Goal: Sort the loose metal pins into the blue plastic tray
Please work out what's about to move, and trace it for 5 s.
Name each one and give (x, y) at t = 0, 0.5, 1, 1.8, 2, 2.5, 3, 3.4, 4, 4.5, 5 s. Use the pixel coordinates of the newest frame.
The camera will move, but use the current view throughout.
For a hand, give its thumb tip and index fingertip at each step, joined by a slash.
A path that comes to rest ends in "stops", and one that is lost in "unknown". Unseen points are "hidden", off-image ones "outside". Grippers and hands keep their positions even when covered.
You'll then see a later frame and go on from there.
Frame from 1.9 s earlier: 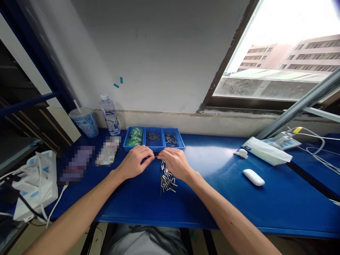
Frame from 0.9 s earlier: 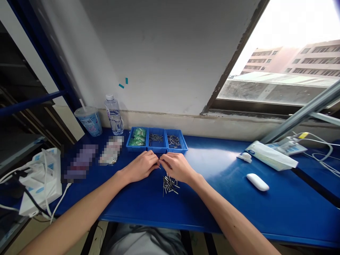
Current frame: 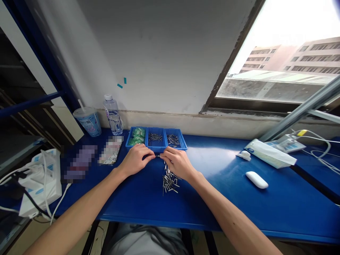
silver metal pin: hidden hidden hidden hidden hidden (160, 167) (158, 159) (159, 166) (160, 170) (162, 173) (159, 166)
left hand: (155, 155)/(155, 158) (155, 156)/(155, 159) (157, 156)/(156, 159) (162, 170)/(163, 168) (160, 168)/(166, 168) (156, 162)/(157, 167) (156, 156)/(158, 158) (156, 159)/(157, 161) (159, 168)/(160, 167) (158, 174)/(158, 174) (156, 166)/(155, 167)
right hand: (162, 155)/(161, 159) (161, 156)/(161, 161) (164, 154)/(162, 160) (167, 147)/(165, 148) (167, 147)/(166, 149) (163, 153)/(163, 155) (159, 159)/(159, 162) (164, 155)/(168, 163) (170, 163)/(177, 172) (170, 167)/(171, 172) (161, 167)/(164, 170)

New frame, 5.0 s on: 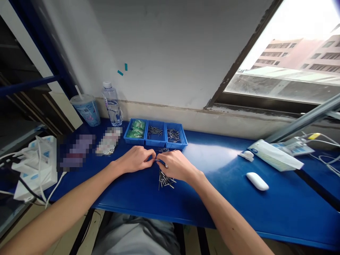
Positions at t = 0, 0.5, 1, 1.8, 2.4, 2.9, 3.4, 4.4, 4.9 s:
silver metal pin: (157, 160) (156, 153) (155, 154) (155, 153) (182, 127) hidden hidden hidden hidden
silver metal pin: hidden (160, 184) (160, 184) (160, 184) (160, 184) (160, 184) (159, 168) (153, 151) (156, 152)
left hand: (153, 160)/(152, 161) (154, 154)/(153, 158) (154, 154)/(152, 157) (154, 153)/(153, 156) (156, 160)/(156, 161) (162, 182)/(162, 177) (156, 166)/(154, 168) (152, 153)/(152, 155) (155, 154)/(156, 156)
right hand: (159, 161)/(161, 164) (157, 155)/(159, 158) (158, 153)/(157, 157) (159, 151)/(155, 155) (188, 134)/(184, 132) (174, 143)/(166, 140) (169, 147)/(162, 147) (154, 156)/(155, 156) (157, 152)/(157, 157)

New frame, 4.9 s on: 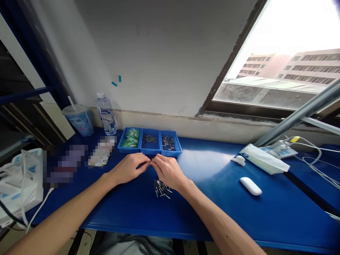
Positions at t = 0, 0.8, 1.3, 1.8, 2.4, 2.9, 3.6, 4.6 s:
silver metal pin: hidden hidden hidden hidden hidden (156, 184) (149, 163) hidden
left hand: (150, 164)/(151, 166) (151, 162)/(151, 165) (149, 164)/(150, 164) (148, 160)/(148, 162) (156, 188)/(157, 190) (153, 180)/(151, 183) (147, 162)/(146, 164) (151, 175)/(153, 172)
right hand: (152, 162)/(153, 166) (153, 158)/(157, 168) (153, 161)/(154, 166) (160, 158)/(154, 163) (170, 148)/(167, 143) (155, 160)/(153, 156) (152, 163)/(151, 166) (184, 140)/(182, 141)

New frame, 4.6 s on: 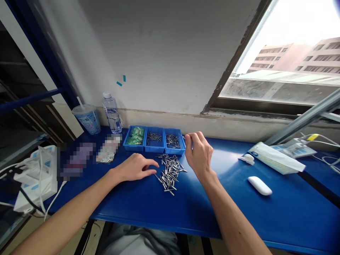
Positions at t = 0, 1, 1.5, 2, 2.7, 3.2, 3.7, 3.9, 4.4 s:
silver metal pin: (158, 178) (155, 160) (158, 161) hidden hidden hidden hidden hidden hidden
silver metal pin: hidden hidden hidden hidden (159, 173) (153, 157) (155, 161) (154, 173) (157, 171)
left hand: (155, 172)/(157, 169) (154, 161)/(153, 164) (154, 161)/(154, 164) (161, 179)/(163, 175) (157, 171)/(156, 173) (149, 155)/(147, 158) (154, 161)/(153, 163) (154, 163)/(154, 164) (154, 168)/(152, 170)
right hand: (187, 137)/(186, 139) (158, 160)/(156, 163) (160, 158)/(161, 164) (179, 143)/(175, 139) (161, 157)/(158, 162) (160, 159)/(159, 161) (156, 162)/(158, 167) (157, 160)/(159, 166) (162, 155)/(163, 159)

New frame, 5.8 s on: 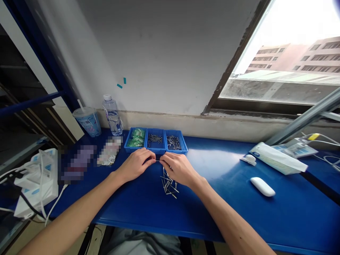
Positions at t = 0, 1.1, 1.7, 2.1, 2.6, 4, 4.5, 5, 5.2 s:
silver metal pin: hidden hidden hidden (163, 176) (157, 159) hidden hidden hidden hidden
silver metal pin: hidden hidden hidden hidden hidden (163, 181) (156, 155) (157, 161) (157, 161)
left hand: (156, 160)/(155, 161) (155, 159)/(153, 162) (161, 175)/(158, 176) (162, 176)/(160, 176) (154, 158)/(152, 161) (161, 176)/(159, 179) (151, 154)/(151, 158) (156, 160)/(156, 162) (156, 161)/(156, 163)
right hand: (161, 160)/(161, 164) (164, 158)/(161, 162) (170, 148)/(169, 150) (161, 158)/(164, 162) (160, 160)/(161, 164) (167, 151)/(168, 154) (159, 159)/(161, 164) stops

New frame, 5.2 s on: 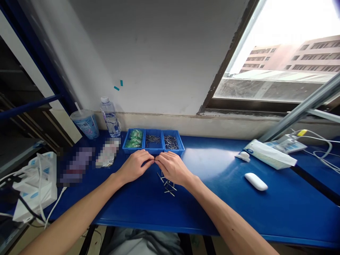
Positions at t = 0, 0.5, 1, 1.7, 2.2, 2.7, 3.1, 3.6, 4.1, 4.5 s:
silver metal pin: (155, 161) (176, 137) hidden hidden hidden hidden hidden hidden hidden hidden
silver metal pin: hidden hidden (160, 176) (156, 161) (155, 159) hidden hidden hidden hidden hidden
silver metal pin: hidden hidden hidden hidden hidden hidden (163, 174) (156, 159) (156, 161) (156, 159)
left hand: (154, 160)/(154, 162) (158, 171)/(159, 171) (157, 171)/(156, 175) (154, 161)/(153, 164) (154, 158)/(154, 161) (165, 179)/(164, 175) (162, 173)/(160, 175) (154, 158)/(154, 159) stops
right hand: (157, 160)/(157, 165) (179, 141)/(175, 141) (162, 155)/(161, 159) (158, 158)/(154, 161) (159, 157)/(156, 161) (175, 144)/(172, 138) (163, 155)/(162, 157) (160, 159)/(156, 157) (155, 162)/(156, 162) (158, 158)/(156, 161)

